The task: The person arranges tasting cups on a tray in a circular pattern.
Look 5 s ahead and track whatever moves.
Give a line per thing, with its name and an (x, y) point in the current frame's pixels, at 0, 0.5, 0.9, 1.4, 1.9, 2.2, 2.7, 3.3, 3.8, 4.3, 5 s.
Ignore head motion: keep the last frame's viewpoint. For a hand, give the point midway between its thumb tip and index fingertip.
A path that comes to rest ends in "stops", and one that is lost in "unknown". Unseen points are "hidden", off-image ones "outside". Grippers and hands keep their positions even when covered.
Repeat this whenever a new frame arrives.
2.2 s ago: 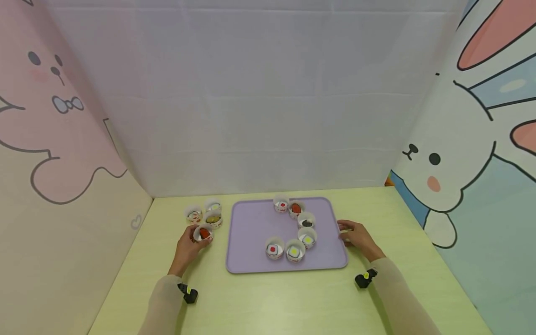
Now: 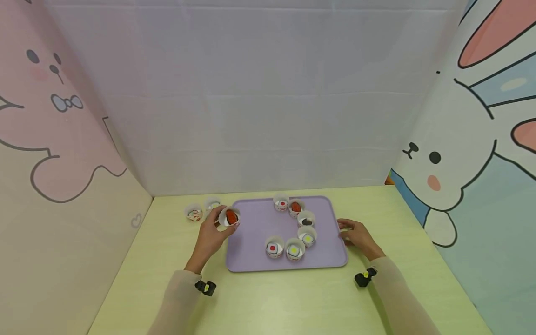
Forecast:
paper cup with red roe sushi: (229, 218) (244, 224) (249, 228) (256, 230) (259, 232) (259, 234) (261, 234) (261, 238) stops
left hand: (230, 217) (245, 223) (250, 227) (257, 230) (260, 232) (260, 234) (261, 234) (261, 237) (260, 238) (253, 235) (232, 223)

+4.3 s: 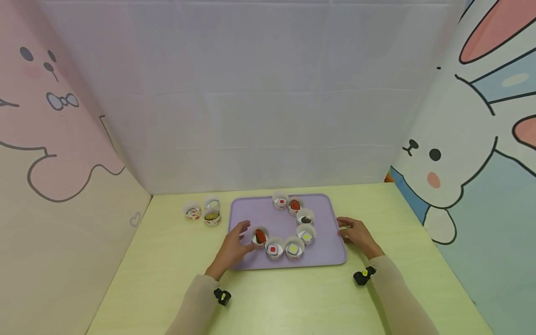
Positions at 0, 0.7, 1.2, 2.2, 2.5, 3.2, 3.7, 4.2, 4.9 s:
paper cup with yellow-green sushi: (212, 218) (212, 218) (212, 218) (212, 218) (211, 216) (211, 216) (211, 218) (208, 217) (209, 207)
left hand: (252, 234) (230, 222) (217, 215) (206, 216) (208, 215) (211, 216) (212, 218) (208, 216) (210, 206)

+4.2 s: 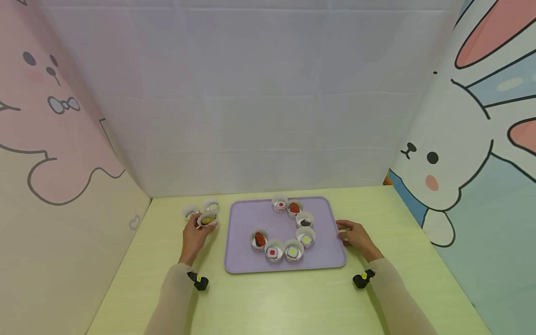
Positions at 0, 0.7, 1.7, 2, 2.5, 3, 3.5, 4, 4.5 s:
paper cup with yellow-green sushi: (208, 220) (209, 209) (238, 207) (242, 212) (246, 220) (248, 222) (251, 223) stops
left hand: (207, 219) (210, 209) (239, 208) (243, 212) (246, 221) stops

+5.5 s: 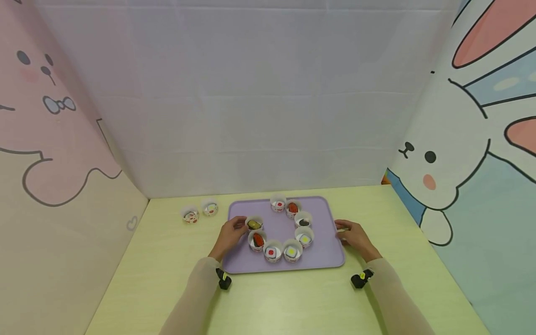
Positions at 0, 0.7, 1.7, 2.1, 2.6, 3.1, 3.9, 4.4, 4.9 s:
left hand: (246, 223) (244, 224) (217, 206) (203, 203) (187, 203) (180, 206) (185, 212) (189, 214) (189, 216)

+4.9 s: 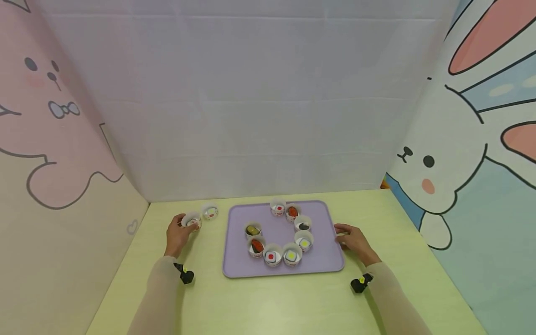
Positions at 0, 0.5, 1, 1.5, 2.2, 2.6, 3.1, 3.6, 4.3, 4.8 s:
patterned paper cup with white sushi: (191, 221) (189, 215) (198, 206) (218, 201) (242, 202) (250, 205) (256, 210) (256, 215) stops
left hand: (189, 219) (188, 212) (197, 203) (218, 198) (242, 200) (251, 203) (257, 208) stops

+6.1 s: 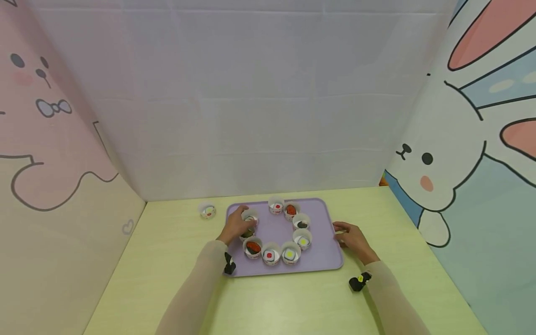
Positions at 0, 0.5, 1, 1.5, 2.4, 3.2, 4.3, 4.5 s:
left hand: (251, 214) (246, 212) (234, 206) (220, 198) (200, 203) (208, 209) (209, 208) (209, 204)

